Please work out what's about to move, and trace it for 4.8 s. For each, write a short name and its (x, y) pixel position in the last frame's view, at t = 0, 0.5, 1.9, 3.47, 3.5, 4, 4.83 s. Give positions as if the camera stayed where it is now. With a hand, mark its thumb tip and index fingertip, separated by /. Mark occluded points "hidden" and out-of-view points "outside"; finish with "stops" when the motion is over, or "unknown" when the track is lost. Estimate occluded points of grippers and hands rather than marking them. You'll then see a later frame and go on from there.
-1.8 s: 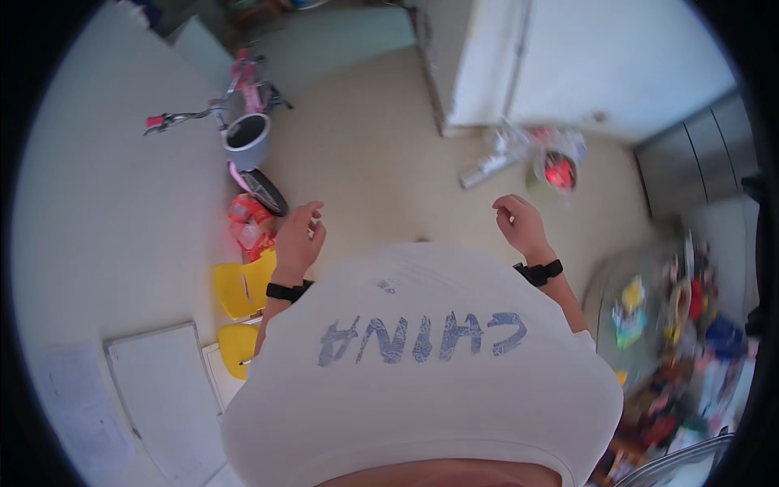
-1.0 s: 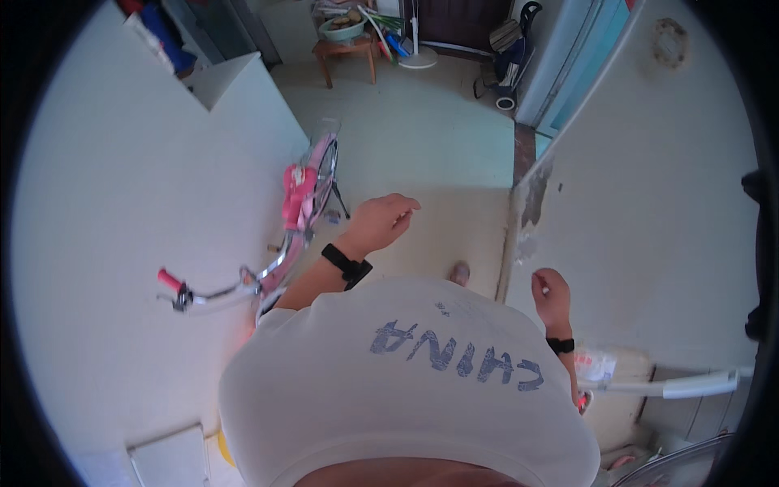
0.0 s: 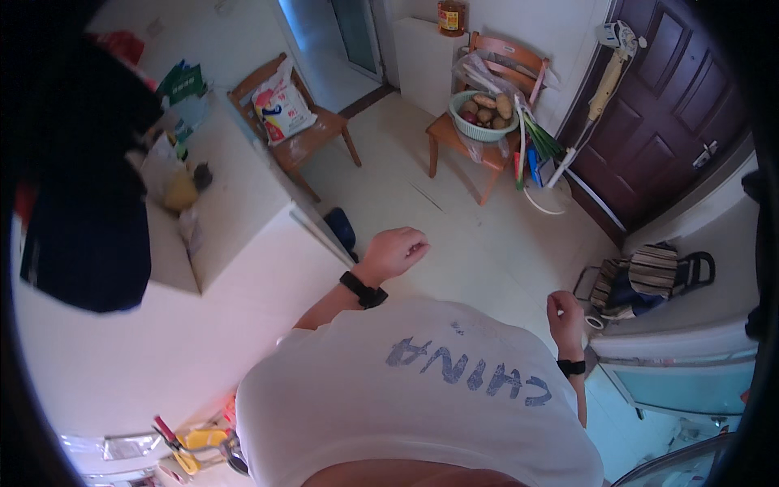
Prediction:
frosted glass door with red and gold decoration: (358, 34) (358, 34) (358, 34) (358, 34) (358, 34) outside (337, 4)
left hand: (422, 248)/(419, 246) (371, 147)/(370, 147) (320, 41)/(319, 42) (284, 33)/(285, 33) (284, 33)/(284, 32) (294, 21)/(295, 21) (312, 19)/(313, 20)
right hand: (550, 300)/(550, 298) (466, 108)/(465, 106) (359, 23)/(360, 24) (326, 8)/(326, 3) (327, 7)/(327, 1) (335, 4)/(338, 1) (318, 12)/(323, 6)

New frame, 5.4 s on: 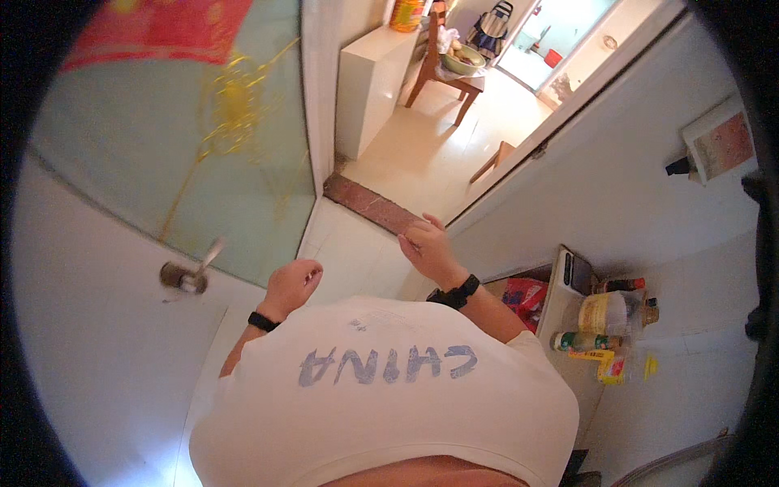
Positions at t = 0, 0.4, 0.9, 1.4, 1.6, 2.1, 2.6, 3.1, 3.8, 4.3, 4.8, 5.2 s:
left hand: (320, 274)/(317, 270) (386, 199)/(381, 197) (445, 98)/(435, 98) (487, 77)/(488, 78) (493, 64)/(496, 65) (522, 56)/(522, 57) (557, 70)/(555, 69) (560, 67)/(559, 66) (603, 92)/(604, 93) (625, 116)/(625, 117) (648, 147)/(648, 147) (654, 158)/(654, 158)
right hand: (403, 241)/(403, 236) (455, 188)/(456, 180) (479, 123)/(480, 115) (521, 96)/(521, 97) (528, 83)/(528, 83) (558, 82)/(558, 82) (579, 89)/(579, 89) (588, 88)/(589, 88) (618, 109)/(619, 110) (636, 129)/(636, 130) (655, 166)/(655, 167) (665, 176)/(665, 177)

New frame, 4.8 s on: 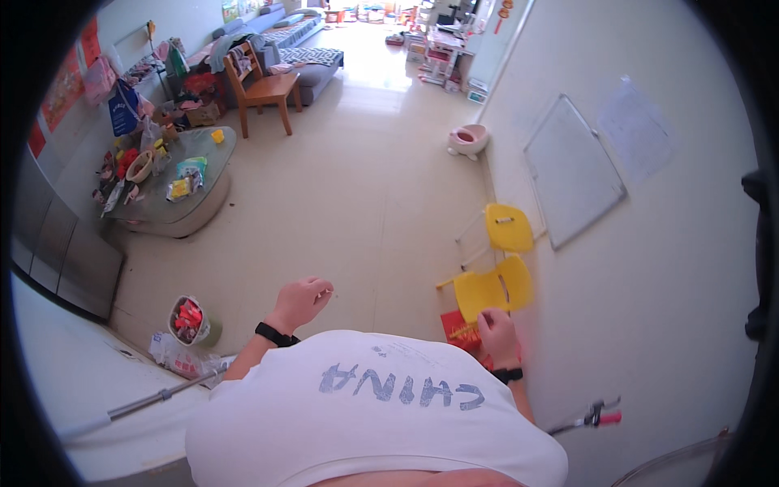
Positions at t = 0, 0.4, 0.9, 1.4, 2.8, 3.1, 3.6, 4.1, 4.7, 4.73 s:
left hand: (328, 294)/(329, 292) (306, 194)/(303, 195) (379, 84)/(380, 84) (350, 68)/(347, 69) (367, 15)/(365, 16) (368, 16)/(366, 16) (355, 13)/(353, 13) (367, 6)/(365, 6) stops
right hand: (481, 315)/(483, 314) (399, 168)/(398, 167) (446, 128)/(445, 128) (396, 56)/(398, 56) (395, 21)/(396, 22) (397, 21)/(398, 22) (378, 9)/(379, 10) (389, 11)/(390, 12) (382, 3)/(382, 4) (382, 3)/(383, 4)

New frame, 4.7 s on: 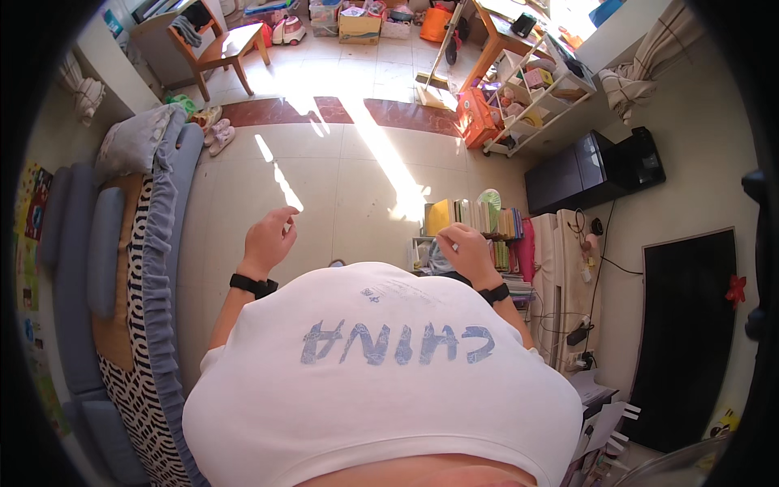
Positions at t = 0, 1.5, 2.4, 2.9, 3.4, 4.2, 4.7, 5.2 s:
broom with white grip and purple loop: (444, 46) (453, 37) (490, 44) (495, 116) (412, 317) (441, 459) outside outside
long-handled cream dustpan: (435, 94) (442, 83) (425, 72) (361, 172) (322, 279) (364, 387) (388, 451) outside
left hand: (292, 227)/(295, 217) (462, 19)/(456, 9) (475, 13)/(478, 12) (458, 37)/(467, 40) (371, 248)/(389, 259) outside outside outside
right hand: (441, 238)/(443, 238) (475, 59)/(475, 62) (366, 81)/(363, 85) (250, 126)/(250, 128) (213, 215)/(212, 217) (222, 446)/(226, 448) outside outside

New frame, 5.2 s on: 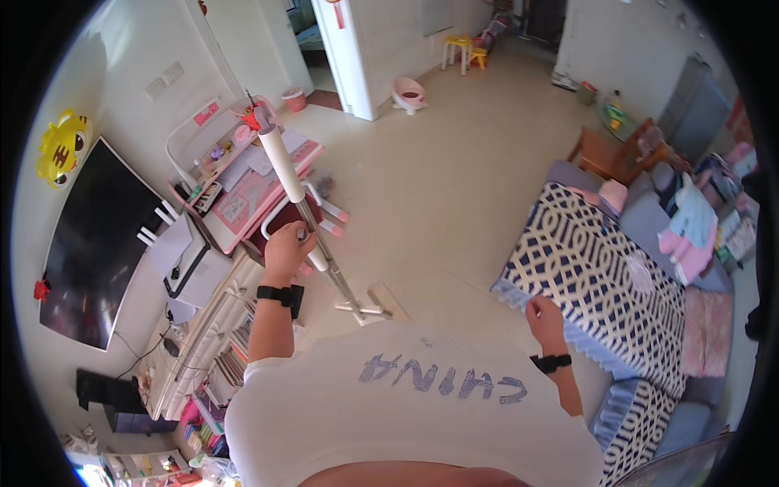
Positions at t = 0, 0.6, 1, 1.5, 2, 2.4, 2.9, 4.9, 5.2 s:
broom with white grip and purple loop: (319, 239) (342, 110) (331, 76) (316, 60) (312, 47) (301, 48) (307, 48) (314, 54) (317, 52)
long-handled cream dustpan: (381, 304) (387, 192) (372, 143) (343, 114) (327, 106) (316, 101) (303, 99) (298, 103) (298, 103)
left hand: (314, 235)/(305, 229) (341, 109)/(335, 109) (330, 74)/(325, 74) (316, 60)/(313, 61) (312, 58)/(310, 57) (293, 61)/(292, 60) (282, 65)/(281, 64) (266, 73)/(262, 73) (290, 63)/(289, 64)
right hand: (529, 306)/(530, 307) (460, 132)/(466, 134) (438, 91)/(439, 91) (329, 54)/(326, 52) (310, 48)/(311, 47) (298, 49)/(300, 48) (303, 49)/(305, 49) (312, 53)/(314, 54) (314, 51)/(316, 52)

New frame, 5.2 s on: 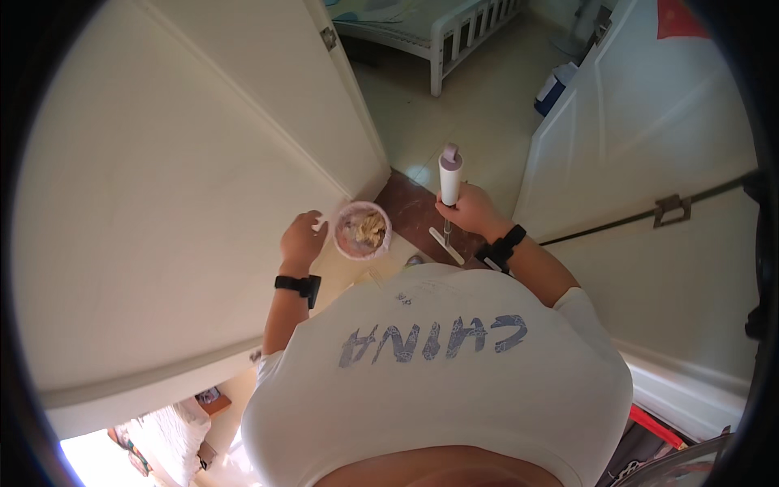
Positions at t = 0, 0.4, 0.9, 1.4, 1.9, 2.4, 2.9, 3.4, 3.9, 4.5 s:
broom with white grip and purple loop: (448, 209) (455, 108) (450, 39) (395, 15) outside (285, 26) (261, 32) (252, 28) (235, 20) (219, 29)
left hand: (326, 225)/(321, 218) (429, 123)/(432, 109) (449, 57)/(446, 53) (395, 27)/(394, 28) (342, 12)/(338, 13) (290, 24)/(287, 29) (266, 29)/(264, 33) (256, 26)/(254, 29) (240, 17)/(238, 19) (223, 28)/(221, 29)
right hand: (437, 206)/(442, 199) (451, 103)/(456, 100) (461, 28)/(458, 22) (406, 4)/outside outside outside (279, 4)/(278, 6) (268, 8)/(266, 10) (268, 5)/(266, 7) (261, 9)/(260, 10)

